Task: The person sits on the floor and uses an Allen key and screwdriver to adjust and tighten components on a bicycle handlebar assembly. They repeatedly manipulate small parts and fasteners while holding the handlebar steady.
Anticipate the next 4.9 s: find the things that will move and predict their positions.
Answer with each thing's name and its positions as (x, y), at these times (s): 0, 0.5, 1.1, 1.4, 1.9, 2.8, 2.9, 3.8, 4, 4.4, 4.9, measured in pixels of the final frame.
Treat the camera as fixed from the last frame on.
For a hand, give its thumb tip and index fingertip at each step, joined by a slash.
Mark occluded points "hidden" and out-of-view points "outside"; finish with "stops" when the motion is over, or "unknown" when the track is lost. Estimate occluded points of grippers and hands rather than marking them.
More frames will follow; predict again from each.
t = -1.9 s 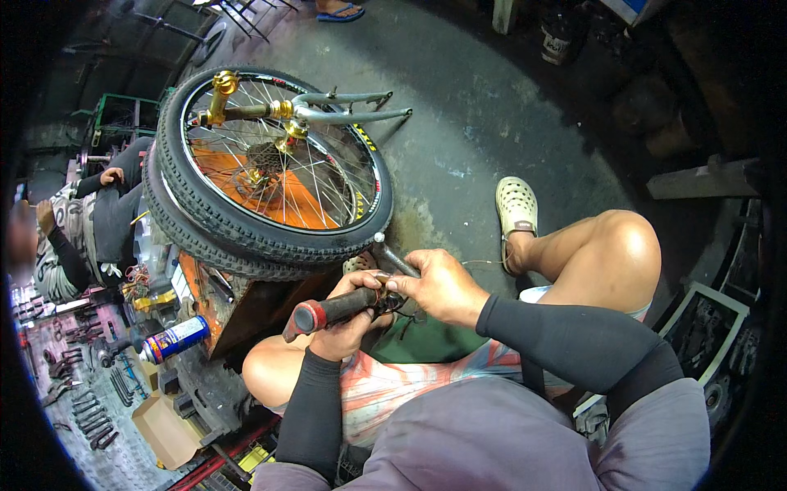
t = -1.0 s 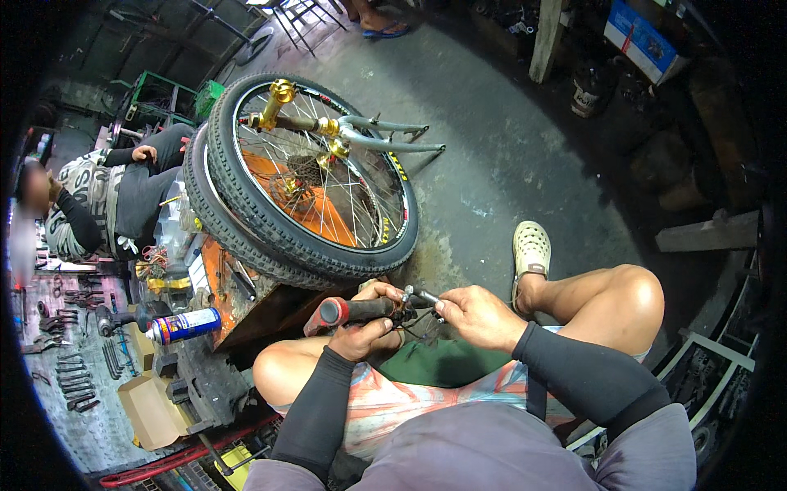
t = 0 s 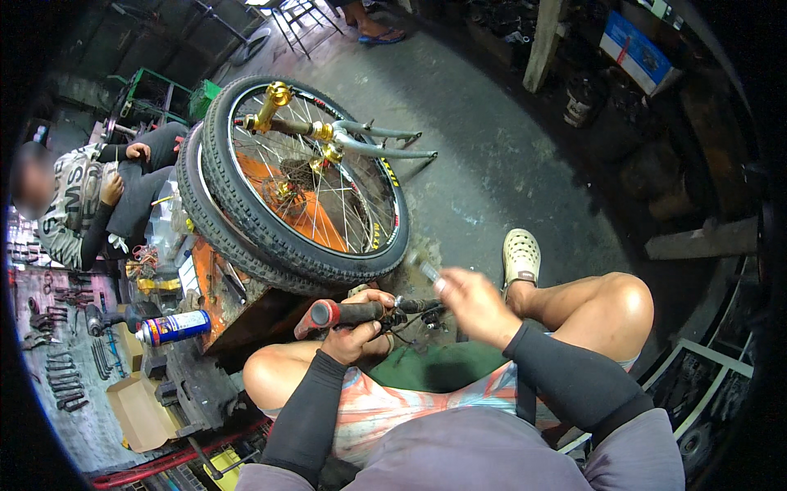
bicycle handlebar with red and black grips: (389, 312) (388, 314) (388, 313) (390, 313) (405, 311) (403, 306) (401, 311) (400, 323) (406, 328) (415, 329) (414, 332)
large steel T-handle wrench: (437, 277) (421, 306) (425, 300) (460, 255) (437, 269) (442, 266) (438, 269) (429, 289) (438, 309) (455, 284) (463, 278)
left hand: (380, 328)/(389, 302) (377, 330)/(388, 306) (377, 331)/(386, 307) (381, 331)/(390, 304) (399, 329)/(409, 303) (405, 307)/(387, 291) (406, 308)/(391, 288) (396, 348)/(405, 315) (396, 347)/(411, 323) (400, 353)/(418, 329) (401, 356)/(420, 333)
right hand: (437, 285)/(436, 280) (423, 309)/(420, 302) (424, 310)/(423, 303) (442, 269)/(447, 272) (418, 292)/(422, 279) (424, 289)/(432, 279) (422, 292)/(431, 282) (423, 301)/(434, 297) (435, 316)/(446, 315) (458, 289)/(455, 289) (459, 286)/(457, 274)

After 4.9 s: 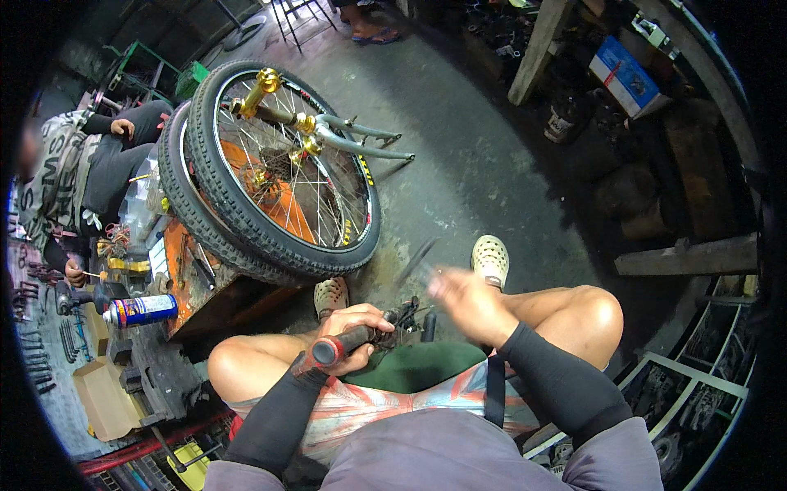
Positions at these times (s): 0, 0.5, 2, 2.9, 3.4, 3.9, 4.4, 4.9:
bicycle handlebar with red and black grips: (381, 328) (379, 333) (378, 334) (377, 339) (378, 337) (378, 344) stops
large steel T-handle wrench: (433, 277) (470, 232) (434, 274) (475, 235) (457, 248) (422, 299) (420, 300) (418, 305)
right hand: (428, 284)/(427, 274) (467, 238)/(458, 239) (433, 283)/(432, 276) (467, 246)/(465, 258) (457, 256)/(455, 270) (428, 301)/(434, 306) (420, 305)/(426, 312) (418, 312)/(426, 320)

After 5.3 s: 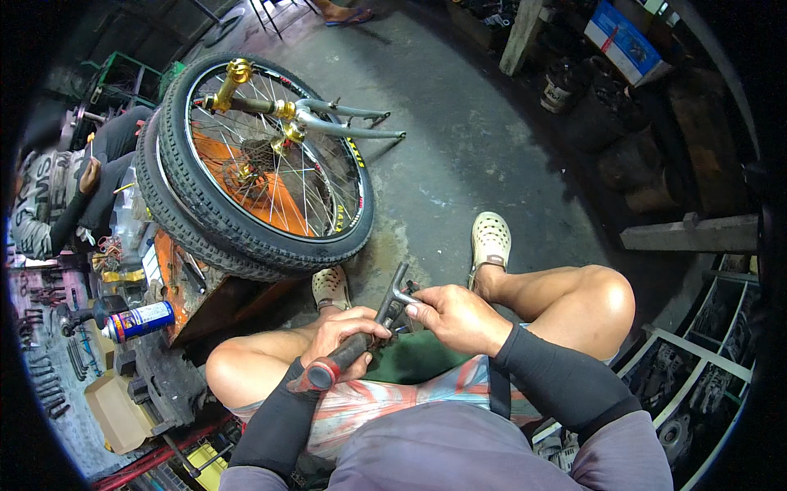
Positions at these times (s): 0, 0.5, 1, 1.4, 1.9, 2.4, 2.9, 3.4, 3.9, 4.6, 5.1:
bicycle handlebar with red and black grips: (371, 340) (370, 329) (372, 332) (372, 334) (373, 333) (376, 328) (371, 341) (374, 330) (354, 302) (362, 316) (362, 319)
large steel T-handle wrench: (409, 301) (393, 292) (389, 295) (417, 288) (423, 284) (433, 259) (414, 296) (428, 283) (439, 253) (388, 277) (385, 279)
left hand: (365, 359)/(386, 334) (364, 354)/(382, 328) (364, 353)/(388, 324) (364, 356)/(388, 325) (362, 355)/(386, 326) (366, 352)/(388, 324) (364, 359)/(388, 334) (364, 352)/(387, 327) (342, 325)/(350, 291) (360, 335)/(359, 302) (365, 339)/(352, 293)
right hand: (410, 309)/(419, 315) (385, 305)/(389, 306) (396, 304)/(398, 307) (424, 293)/(422, 287) (427, 296)/(425, 291) (436, 270)/(434, 267) (421, 304)/(420, 297) (431, 283)/(432, 281) (435, 267)/(441, 271) (373, 294)/(373, 296) (371, 298)/(373, 299)

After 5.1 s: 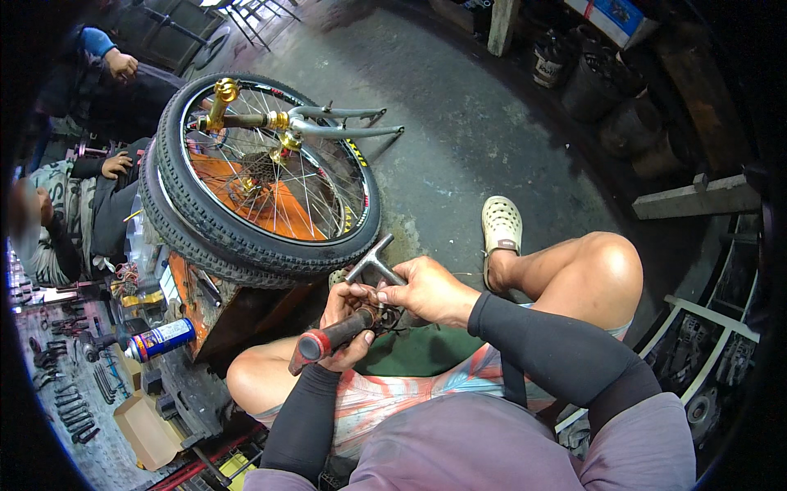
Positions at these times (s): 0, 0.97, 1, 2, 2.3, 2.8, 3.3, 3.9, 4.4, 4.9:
bicycle handlebar with red and black grips: (371, 317) (394, 285) (393, 285) (409, 283) (403, 273) (374, 293) (368, 290) (371, 307) stops
large steel T-handle wrench: (389, 274) (327, 278) (290, 298) (172, 288) (181, 282) stops
small silver Allen key: hidden (213, 273) (213, 273) (213, 273) (213, 273) (215, 266) (194, 280) (380, 284) (391, 294) (385, 294)
left hand: (375, 336)/(360, 291) (397, 299)/(398, 271) (399, 300)/(400, 276) (413, 286)/(423, 272) (411, 293)/(414, 261) (388, 308)/(390, 291) (378, 312)/(381, 280) (367, 322)/(374, 289) (374, 325)/(380, 298) (370, 326)/(374, 301)
right hand: (379, 295)/(383, 295) (370, 281)/(346, 258) (343, 295)/(311, 270) (193, 275)/(189, 271) (204, 249)/(207, 238) (208, 244)/(207, 230) (210, 259)/(215, 248) (386, 277)/(382, 275) (389, 277)/(395, 283) (384, 282)/(388, 288)

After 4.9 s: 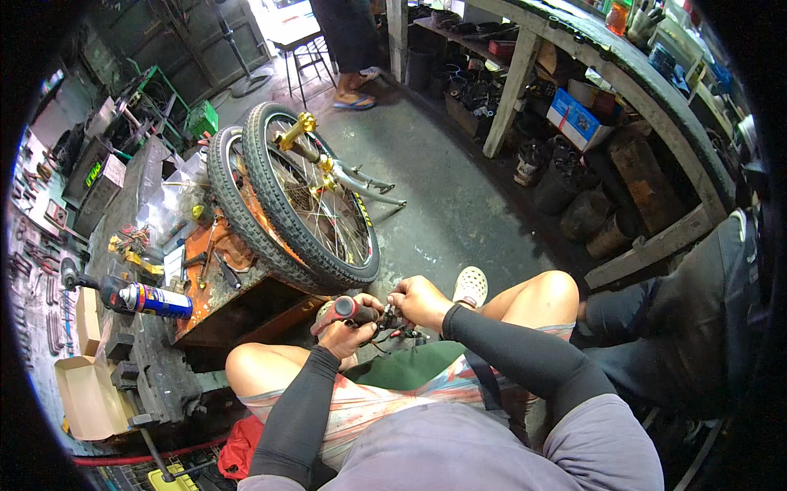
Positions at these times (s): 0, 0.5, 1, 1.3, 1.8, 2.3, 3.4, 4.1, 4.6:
bicycle handlebar with red and black grips: (378, 318) (374, 315) (377, 310) (373, 311) (372, 304) (371, 306) (375, 301) (368, 307) (366, 310)
left hand: (372, 330)/(380, 310) (369, 331)/(381, 291) (380, 316)/(377, 301) (381, 312)/(379, 303) (377, 301)/(376, 297) (376, 304)/(373, 297) (382, 303)/(376, 298) (370, 308)/(371, 299) (360, 314)/(364, 301)
right hand: (390, 296)/(391, 304) (389, 296)/(399, 298) (388, 297)/(396, 309) (386, 300)/(396, 312) (387, 297)/(397, 306) (385, 301)/(397, 309) (387, 301)/(395, 300) (379, 308)/(389, 307) (376, 305)/(381, 309)

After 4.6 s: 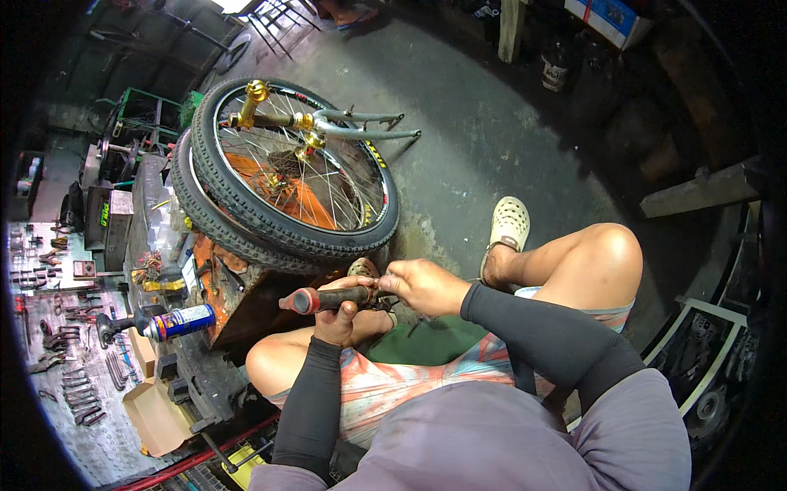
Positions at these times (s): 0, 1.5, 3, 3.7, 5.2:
small silver Allen key: (384, 287) (387, 282) (391, 272) (391, 281) (420, 234)
left hand: (354, 311)/(368, 281) (360, 308)/(369, 283) (360, 294)/(369, 274) (379, 299)/(375, 279) (346, 285)/(346, 277)
right hand: (382, 284)/(392, 284) (378, 285)/(395, 294) (380, 276)/(399, 280) (387, 274)/(403, 289) (421, 218)/(432, 239)

